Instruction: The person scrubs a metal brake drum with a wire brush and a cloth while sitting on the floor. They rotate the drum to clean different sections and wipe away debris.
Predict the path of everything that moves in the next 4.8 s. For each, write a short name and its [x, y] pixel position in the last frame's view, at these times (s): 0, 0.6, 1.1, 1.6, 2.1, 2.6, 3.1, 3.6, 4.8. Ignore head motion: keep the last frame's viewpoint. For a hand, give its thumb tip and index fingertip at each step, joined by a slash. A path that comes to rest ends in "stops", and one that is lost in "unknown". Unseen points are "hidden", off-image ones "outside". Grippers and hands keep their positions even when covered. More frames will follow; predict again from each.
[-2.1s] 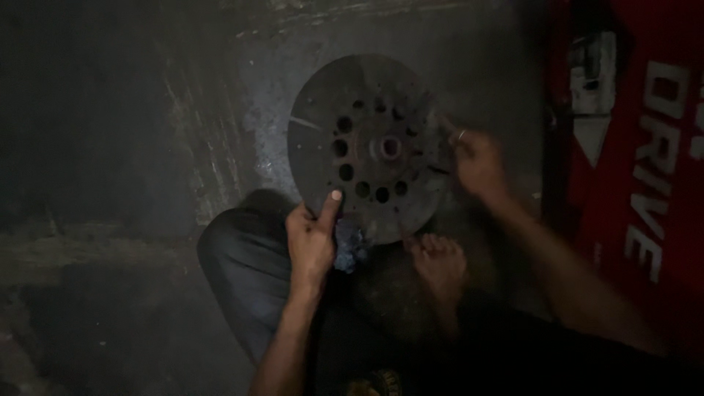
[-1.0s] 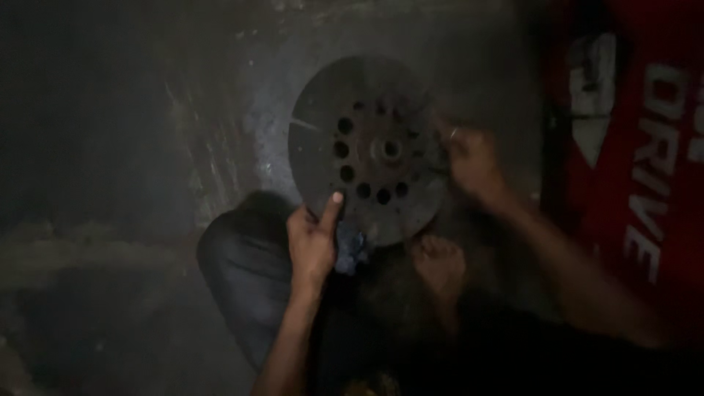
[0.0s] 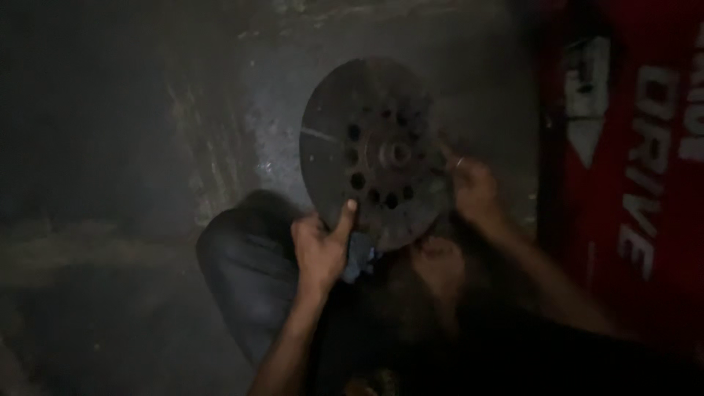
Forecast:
blue cloth: [360, 259] [389, 267] [390, 273] [388, 266] [387, 264] [385, 264] [388, 270] stops
green-handled wire brush: [450, 171] [449, 186] [444, 194] [453, 202] stops
left hand: [353, 204]/[343, 236] [373, 217]/[370, 229] [379, 221]/[373, 240] [374, 216]/[363, 249] [371, 212]/[361, 244] [372, 213]/[363, 245] [373, 213]/[362, 244] [373, 214]/[362, 250] [380, 217]/[370, 256]
right hand: [450, 179]/[440, 161] [452, 184]/[445, 174] [451, 189]/[442, 178] [459, 208]/[450, 205] [464, 207]/[454, 204] [463, 204]/[453, 205] [463, 204]/[453, 194] [459, 200]/[451, 195] [458, 206]/[447, 199]

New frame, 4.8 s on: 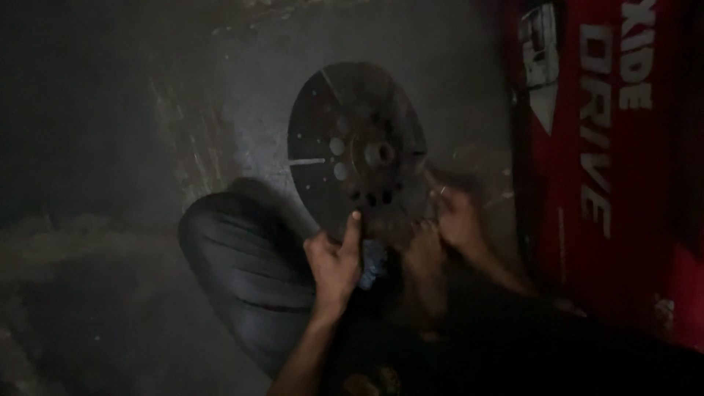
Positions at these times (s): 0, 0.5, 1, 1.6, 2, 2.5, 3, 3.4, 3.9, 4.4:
blue cloth: [372, 264] [374, 263] [380, 265] [387, 264] [386, 265] [386, 266] [385, 267] [385, 265] [384, 261] [380, 261]
green-handled wire brush: [433, 194] [430, 189] [431, 193] [428, 193] [431, 188] [431, 187] [434, 188] [434, 189] [435, 195] [424, 215]
left hand: [357, 213]/[349, 251] [360, 215]/[351, 246] [367, 218]/[360, 244] [374, 219]/[369, 238] [374, 219]/[370, 238] [373, 219]/[368, 241] [375, 220]/[363, 251] [368, 220]/[366, 240] [367, 217]/[366, 230] [363, 212]/[361, 229]
right hand: [438, 199]/[428, 192] [438, 197]/[425, 187] [436, 196]/[429, 192] [434, 198]/[429, 195] [441, 187]/[429, 182] [431, 191]/[424, 188] [435, 191]/[425, 190] [432, 187]/[427, 188] [439, 192]/[429, 190] [431, 211]/[427, 208]

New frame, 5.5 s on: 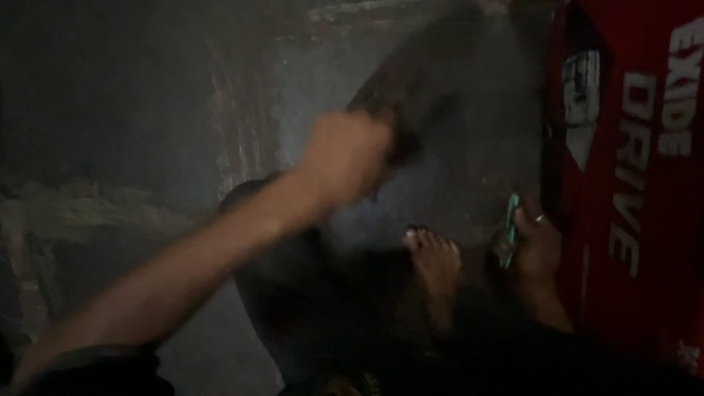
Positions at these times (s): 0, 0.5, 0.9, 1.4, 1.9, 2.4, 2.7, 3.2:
round perforated metal disc: [412, 93] [382, 140] [383, 133] [388, 130] [375, 142] stops
blue cloth: [372, 194] [327, 209] [332, 210] [339, 212] [341, 231] stops
green-handled wire brush: [508, 231] [488, 212] [458, 198] [458, 192] [451, 186] [440, 187] [433, 191] [433, 174]
left hand: [377, 165]/[366, 161] [364, 214]/[379, 191] [325, 187]/[310, 177] [351, 158]/[346, 165] [344, 179]/[337, 192] [347, 176]/[342, 196] [347, 171]/[344, 182] [347, 173]/[347, 180]
right hand: [517, 206]/[510, 195] [490, 208]/[489, 191] [457, 193]/[455, 175] [458, 192]/[458, 175] [443, 184]/[439, 182] [438, 185]/[433, 167] [437, 189]/[433, 175] [435, 172]/[431, 157]

